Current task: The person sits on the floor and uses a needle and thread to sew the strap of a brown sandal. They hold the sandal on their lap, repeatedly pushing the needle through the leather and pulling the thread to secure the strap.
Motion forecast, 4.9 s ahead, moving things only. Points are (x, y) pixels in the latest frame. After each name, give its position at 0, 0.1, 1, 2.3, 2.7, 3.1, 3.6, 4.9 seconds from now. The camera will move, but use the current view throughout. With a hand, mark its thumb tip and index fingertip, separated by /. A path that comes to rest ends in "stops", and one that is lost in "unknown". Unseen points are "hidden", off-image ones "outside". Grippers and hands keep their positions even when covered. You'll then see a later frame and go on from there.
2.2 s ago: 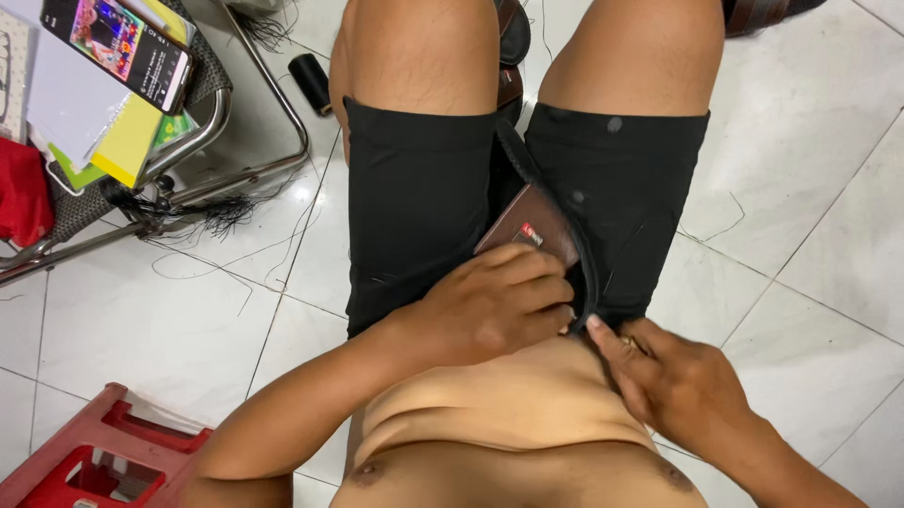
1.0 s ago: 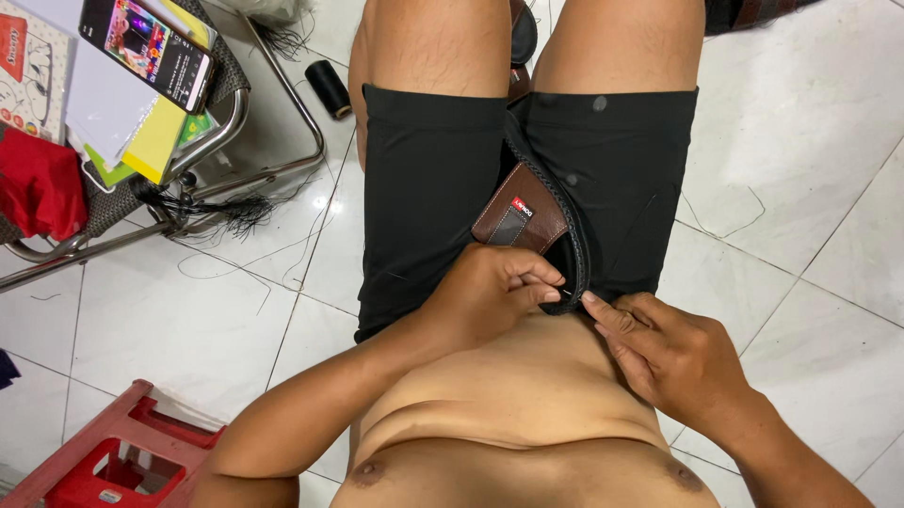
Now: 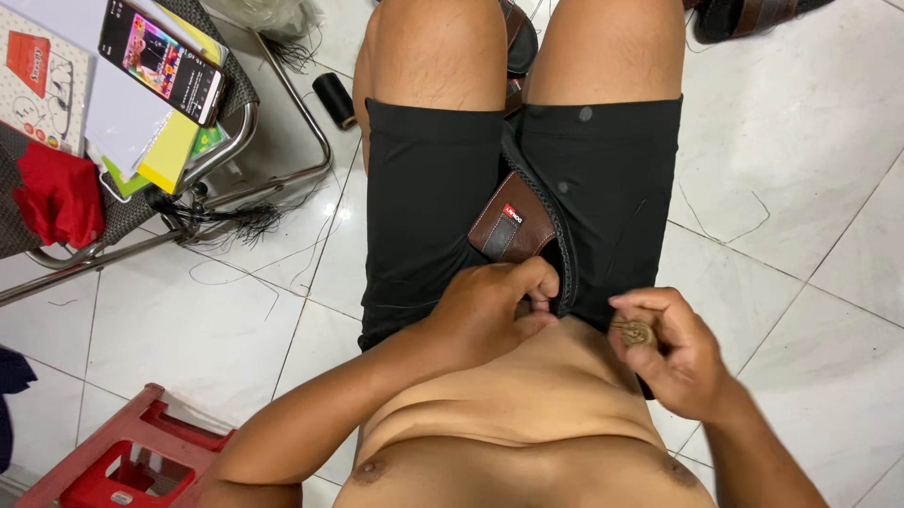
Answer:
wooden-handled sewing awl: (634, 334) (665, 363) hidden (626, 328) (630, 358) (620, 311) (591, 295) (614, 306)
black sewing thread: hidden (613, 341) (674, 306) (569, 312) (562, 333) (441, 289) (548, 295) hidden
left hand: (548, 321)/(549, 295) (529, 324)/(539, 319) (553, 312)/(545, 287) (556, 312)/(547, 286) (566, 380)/(566, 324) (334, 209)/(298, 201) (587, 271)/(590, 250) (563, 305)/(560, 286)
right hand: (625, 347)/(613, 301) (629, 372)/(650, 364) (869, 291)/(883, 274) (588, 333)/(579, 324) (604, 364)/(581, 338) (623, 340)/(585, 300) (634, 338)/(592, 292) (607, 326)/(590, 293)

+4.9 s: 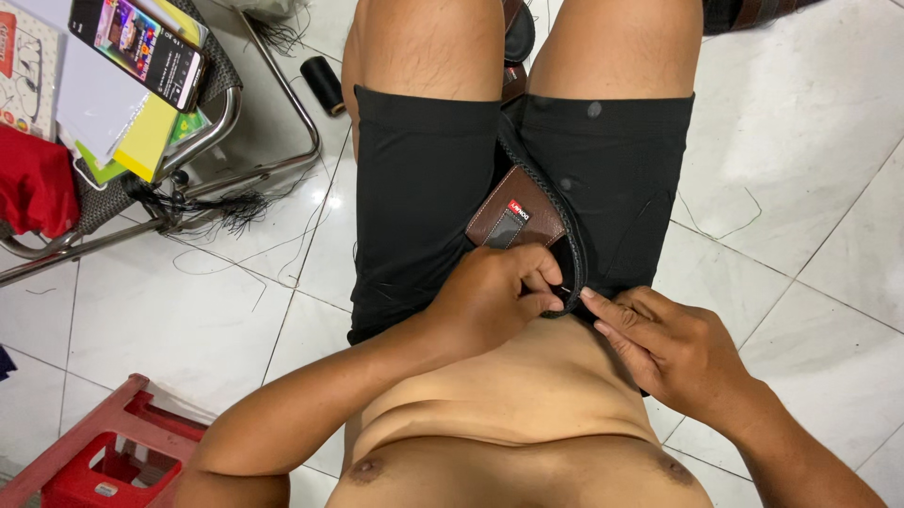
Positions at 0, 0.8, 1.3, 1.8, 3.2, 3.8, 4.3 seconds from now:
wooden-handled sewing awl: (610, 308) (646, 339) (649, 348) hidden (625, 322) (604, 295) (584, 293)
black sewing thread: hidden hidden (541, 292) (658, 292) (565, 304) (438, 282) (506, 302)
left hand: (558, 306)/(556, 287) (551, 324)/(549, 278) (498, 311)/(492, 313) (550, 312)/(542, 290) (552, 306)/(533, 281) (394, 217)/(339, 230) (570, 265)/(576, 244)
right hand: (603, 328)/(586, 295) (620, 359)/(626, 313) (595, 335)/(600, 334) (786, 293)/(774, 276) (581, 319)/(575, 317) (635, 330)/(597, 283) (634, 328)/(584, 287)

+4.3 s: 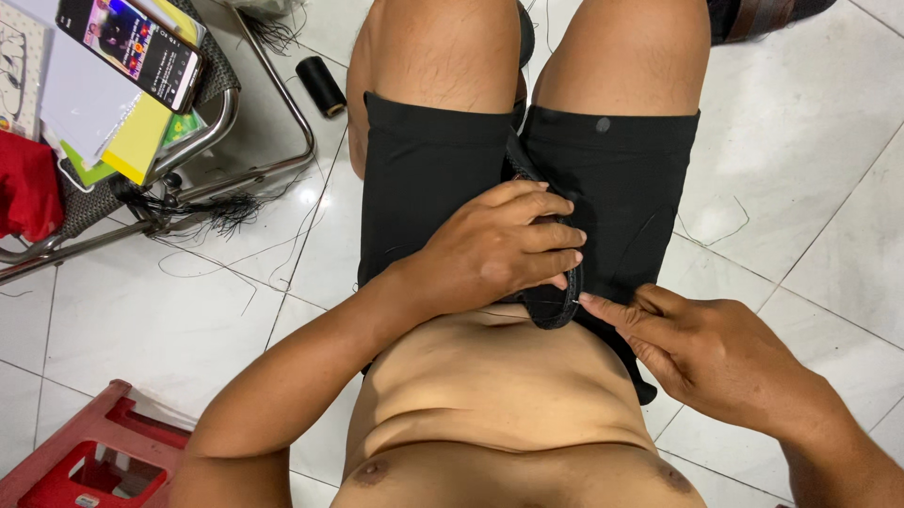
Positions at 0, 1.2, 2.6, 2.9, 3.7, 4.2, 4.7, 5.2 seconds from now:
wooden-handled sewing awl: (585, 303) (608, 303) (661, 343) (651, 308) (813, 277) (635, 324) (631, 318) (642, 305)
black sewing thread: (508, 313) hidden (579, 324) (574, 325) (698, 281) (692, 223) (571, 308) (474, 281)
left hand: (573, 277)/(579, 256) (564, 296)/(568, 293) (530, 316)/(526, 309) (538, 329)/(531, 315) (510, 286)/(502, 295) (538, 333)/(526, 329) (556, 308)/(529, 283) (433, 257)/(379, 266)
right hand: (634, 339)/(585, 298) (609, 326)/(591, 295) (602, 328)/(608, 328) (603, 303)/(611, 316) (817, 235)/(845, 235) (601, 305)/(599, 284) (591, 323)/(582, 317) (666, 330)/(626, 275)

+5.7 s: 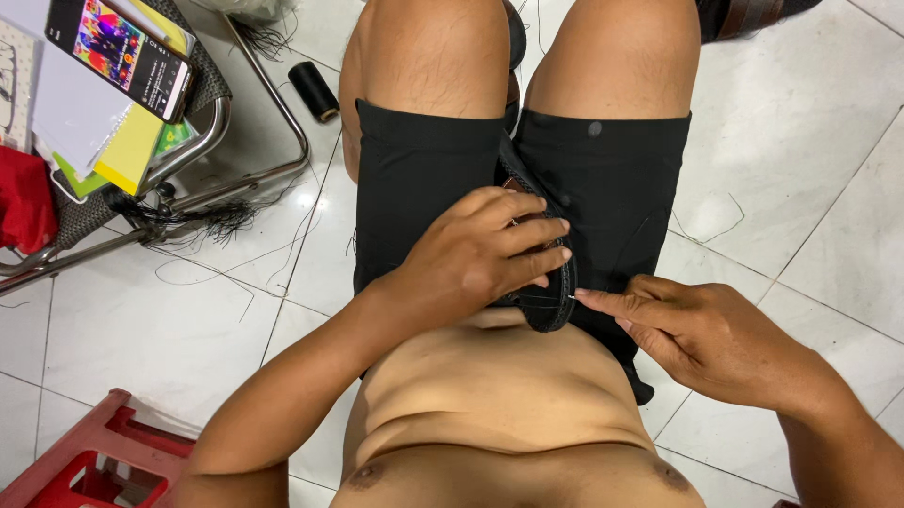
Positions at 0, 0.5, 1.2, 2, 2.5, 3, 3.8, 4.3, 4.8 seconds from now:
wooden-handled sewing awl: (582, 298) (586, 288) (591, 298) (626, 321) (690, 337) (601, 337) (799, 269) (628, 324) (592, 321)
black sewing thread: (534, 299) hidden hidden hidden (609, 315) (555, 308) (703, 253) (572, 305) (551, 288)
left hand: (553, 269)/(564, 250) (583, 260)/(579, 250) (561, 315)/(568, 313) (570, 310)/(557, 279) (514, 311)/(537, 302) (551, 308)/(544, 305) (436, 268)/(445, 236) (541, 324)/(553, 286) (545, 308)/(530, 266)
right hand: (628, 326)/(580, 291) (623, 317)/(583, 286) (607, 321)/(590, 290) (643, 299)/(591, 295) (629, 340)/(642, 305) (560, 339)/(566, 331) (766, 224)/(779, 214) (586, 323)/(581, 313) (559, 323)/(575, 275)

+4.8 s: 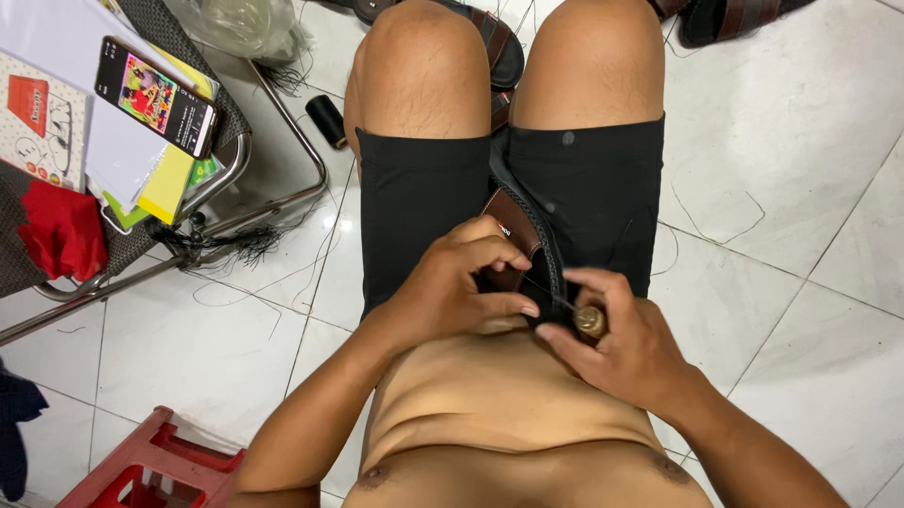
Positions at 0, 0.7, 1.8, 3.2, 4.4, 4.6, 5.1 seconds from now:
brown-strapped black sandal: (523, 230) (600, 295) (559, 403) (513, 207) (509, 211) (509, 211) (519, 199)
wooden-handled sewing awl: (589, 320) (828, 307) (728, 387) (558, 254) (565, 274) (566, 282) (557, 276)
black sewing thread: (544, 289) hidden (516, 463) hidden (417, 294) (434, 288) (497, 272)
left hand: (536, 308)/(520, 269) (455, 308)/(464, 228) (433, 340)/(437, 271) (517, 289)/(517, 258) (293, 275)/(306, 286) (315, 237)/(291, 208) (534, 256)/(554, 218)
right hand: (558, 324)/(570, 276) outside/(752, 225) (702, 418)/(611, 323) (541, 246)/(540, 199) (602, 295)/(564, 263) (598, 299)/(561, 272) (594, 295)/(554, 270)

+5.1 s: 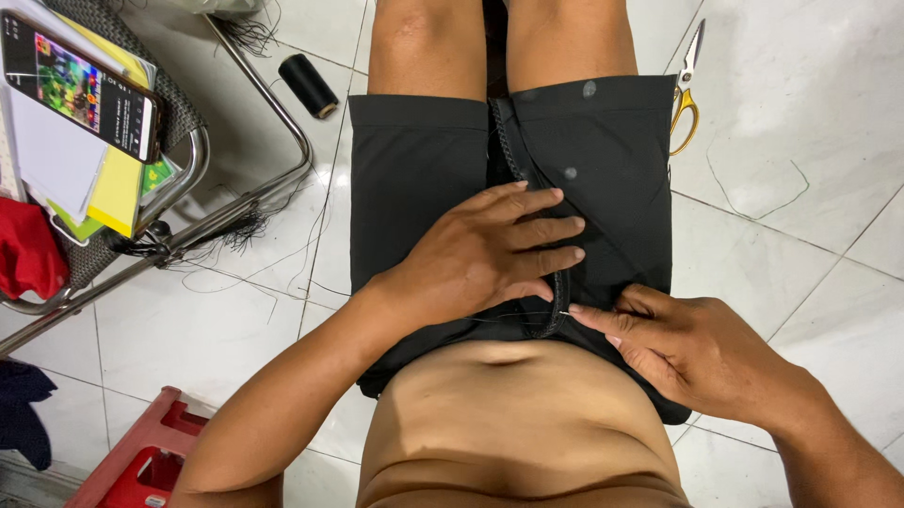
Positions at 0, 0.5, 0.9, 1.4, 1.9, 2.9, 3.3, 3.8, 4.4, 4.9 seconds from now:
brown-strapped black sandal: (534, 219) (532, 220) (532, 214) (522, 231) stops
wooden-handled sewing awl: (579, 315) (625, 320) (621, 318) (618, 322) (616, 323) (672, 366) (649, 350) (825, 303) (797, 306) (626, 343)
black sewing thread: (508, 313) (508, 313) hidden hidden hidden (599, 344) (562, 333) (643, 322) (703, 271) (570, 318)
left hand: (552, 292)/(579, 253) (563, 289)/(579, 254) (565, 289)/(584, 247) (531, 328)/(521, 337) (546, 317)/(539, 303) (525, 333)/(536, 322) (499, 330)/(491, 338) (544, 322)/(540, 302) (476, 319)/(478, 279) (543, 330)/(551, 294)
right hand: (622, 339)/(576, 309) (634, 340)/(580, 305) (614, 332)/(579, 300) (608, 344)/(578, 306) (601, 337)/(576, 310) (632, 372)/(655, 365) (592, 343)/(602, 340) (760, 308)/(752, 291) (751, 260)/(756, 253) (589, 339)/(579, 326)

